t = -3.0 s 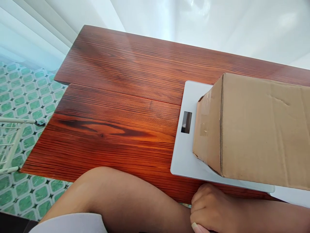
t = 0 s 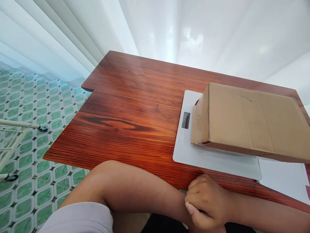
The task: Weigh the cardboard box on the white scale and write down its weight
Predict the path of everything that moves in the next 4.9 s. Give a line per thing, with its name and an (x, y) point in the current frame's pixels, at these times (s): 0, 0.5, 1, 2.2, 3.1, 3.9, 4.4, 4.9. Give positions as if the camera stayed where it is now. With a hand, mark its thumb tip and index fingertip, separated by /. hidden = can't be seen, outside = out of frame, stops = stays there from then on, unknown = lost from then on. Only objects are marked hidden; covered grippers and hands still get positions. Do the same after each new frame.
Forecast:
brown cardboard box: (252, 123) (252, 123) (252, 123) (252, 123) (248, 123) (233, 109) (157, 92) (130, 96)
right hand: (190, 210)/(200, 211) (187, 211)/(193, 213) (218, 223)/(221, 226) outside (300, 141)/(289, 120) (283, 126)/(279, 100) (202, 100)/(203, 75) (165, 100)/(168, 80)

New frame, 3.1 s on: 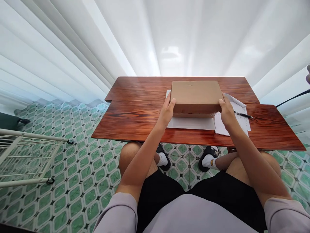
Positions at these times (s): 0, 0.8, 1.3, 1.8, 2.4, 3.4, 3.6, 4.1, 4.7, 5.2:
brown cardboard box: (196, 98) (181, 90) (145, 89) (134, 95) (136, 98) stops
left hand: (174, 99)/(171, 91) (154, 93)/(154, 85) (116, 92)/(119, 83) (104, 95)/(108, 90) (109, 99)/(114, 94) (111, 105)/(108, 95) (102, 102)/(97, 89) (117, 97)/(128, 94) (185, 120)/(189, 121) (199, 135)/(202, 136)
right hand: (220, 100)/(217, 91) (201, 92)/(201, 82) (163, 87)/(164, 78) (149, 93)/(151, 84) (149, 96)/(150, 88) (148, 100)/(156, 90) (152, 97)/(157, 87) (171, 96)/(169, 102) (199, 112)/(198, 118) (229, 102)/(228, 109)

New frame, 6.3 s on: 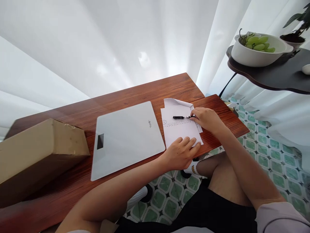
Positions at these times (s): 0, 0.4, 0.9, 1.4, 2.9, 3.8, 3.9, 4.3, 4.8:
black pen: (185, 118) (206, 114) (211, 113) (210, 114) (207, 114) (209, 113) (209, 115) (192, 119) (183, 114)
right hand: (191, 118)/(193, 117) (200, 112)/(200, 113) (191, 115)/(201, 118) (194, 113)/(200, 119) (193, 114)/(200, 119) (194, 111)/(199, 118) (194, 110)/(198, 117) (193, 114)/(194, 109) (193, 114)/(192, 109)

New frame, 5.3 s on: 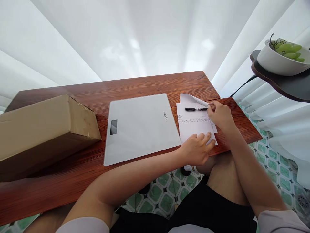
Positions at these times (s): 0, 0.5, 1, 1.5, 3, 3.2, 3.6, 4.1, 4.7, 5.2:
brown cardboard box: (44, 134) (44, 134) (44, 134) (44, 134) (47, 133) (48, 133) (48, 132) (41, 134) (29, 126) (52, 116)
left hand: (208, 152)/(212, 141) (210, 152)/(207, 152) (158, 154)/(160, 150) (13, 166)/(32, 155) outside outside outside outside outside outside
right hand: (210, 107)/(209, 107) (201, 105)/(201, 113) (190, 111)/(195, 118) (166, 109)/(169, 118) (52, 135)/(70, 116) (54, 135)/(69, 117) (53, 132)/(68, 117) (45, 135)/(63, 116) (39, 141)/(67, 105) (76, 131)/(100, 96)

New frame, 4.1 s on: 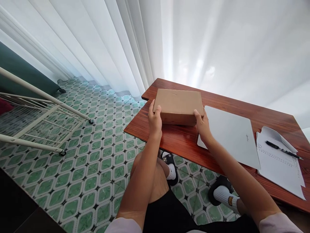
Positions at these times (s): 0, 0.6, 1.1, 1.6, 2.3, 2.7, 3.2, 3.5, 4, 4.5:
brown cardboard box: (178, 106) (187, 102) (210, 103) (238, 113) (262, 121) (260, 125) (258, 126) (257, 127) (254, 127) (253, 127)
left hand: (158, 107)/(155, 100) (165, 105)/(161, 96) (184, 107)/(183, 96) (202, 117)/(206, 105) (226, 132)/(225, 114) (224, 133)/(226, 115) (223, 134)/(224, 116) (222, 133)/(225, 117) (219, 133)/(224, 116) (215, 127)/(218, 114)
right hand: (195, 110)/(196, 103) (201, 112)/(209, 100) (224, 118)/(234, 104) (262, 138)/(260, 118) (300, 149)/(285, 126) (295, 150)/(285, 130) (296, 150)/(279, 130) (291, 148)/(280, 130) (286, 145)/(276, 130) unknown

